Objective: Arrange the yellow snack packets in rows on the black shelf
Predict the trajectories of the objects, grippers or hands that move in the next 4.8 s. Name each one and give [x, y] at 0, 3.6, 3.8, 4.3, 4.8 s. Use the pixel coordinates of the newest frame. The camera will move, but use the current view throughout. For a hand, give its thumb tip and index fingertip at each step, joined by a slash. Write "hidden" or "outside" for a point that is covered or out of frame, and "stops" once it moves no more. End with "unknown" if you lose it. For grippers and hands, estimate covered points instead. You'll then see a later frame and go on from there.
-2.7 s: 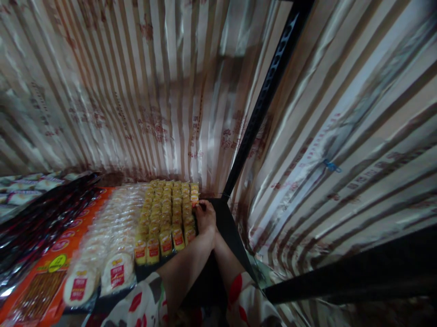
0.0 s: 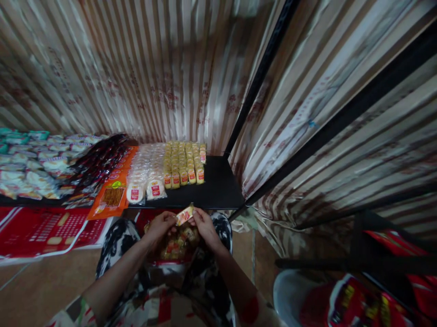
yellow snack packet: [184, 216] [203, 158] stops
left hand: [179, 218]/[177, 219] [216, 218]/[210, 198] [192, 235]/[194, 219] [154, 249]/[158, 246] [160, 237]/[160, 237]
right hand: [193, 210]/[189, 210] [204, 203]/[199, 196] [191, 218]/[184, 214] unknown

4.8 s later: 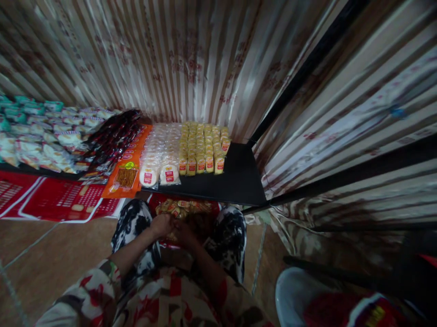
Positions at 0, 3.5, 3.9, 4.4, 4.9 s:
left hand: [172, 223]/[172, 222] [239, 189]/[235, 173] [196, 235]/[197, 220] unknown
right hand: [171, 230]/[171, 230] [233, 176]/[233, 168] [191, 220]/[185, 212] [171, 235]/[166, 236] [172, 231]/[169, 228]

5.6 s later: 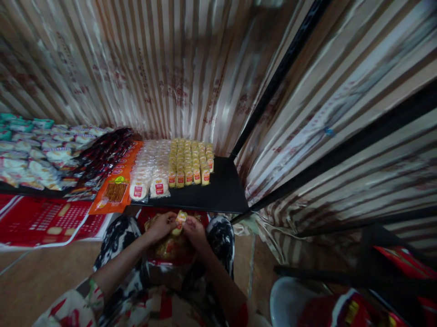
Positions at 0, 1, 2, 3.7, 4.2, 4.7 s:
yellow snack packet: [180, 223] [222, 184] [213, 169] stops
left hand: [179, 223]/[180, 220] [220, 196]/[221, 187] unknown
right hand: [182, 222]/[182, 220] [225, 188]/[225, 181] [216, 175]/[215, 167] [174, 233]/[167, 228] [169, 227]/[166, 220] [170, 224]/[168, 219]

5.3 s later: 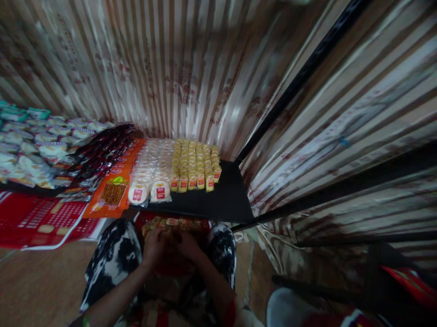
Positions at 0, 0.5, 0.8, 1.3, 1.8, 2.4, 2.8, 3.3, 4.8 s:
yellow snack packet: hidden [200, 217] [225, 196] [220, 179] stops
left hand: [162, 236]/[167, 230] [195, 225]/[202, 216] [223, 209]/[227, 198] [222, 194]/[222, 189] [213, 201]/[218, 192] [212, 199]/[223, 187] [214, 201]/[220, 190] [220, 200]/[222, 189] [220, 196]/[221, 187]
right hand: [172, 240]/[168, 235] [201, 227]/[197, 220] [226, 201]/[225, 192] [224, 183]/[224, 177] [220, 183]/[219, 175] [220, 186]/[219, 175] [224, 183]/[220, 175] [225, 185]/[220, 176] [227, 159]/[217, 163]

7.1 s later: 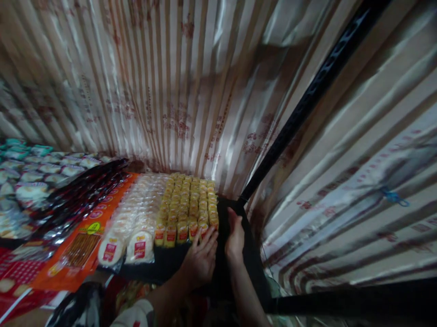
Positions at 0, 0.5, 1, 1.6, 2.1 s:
red plastic basket of yellow snacks: [140, 298] [140, 298] [148, 325] outside outside
left hand: [214, 258]/[219, 244] [196, 308]/[200, 303] outside outside outside
right hand: [240, 218]/[229, 209] outside/[205, 315] outside outside outside

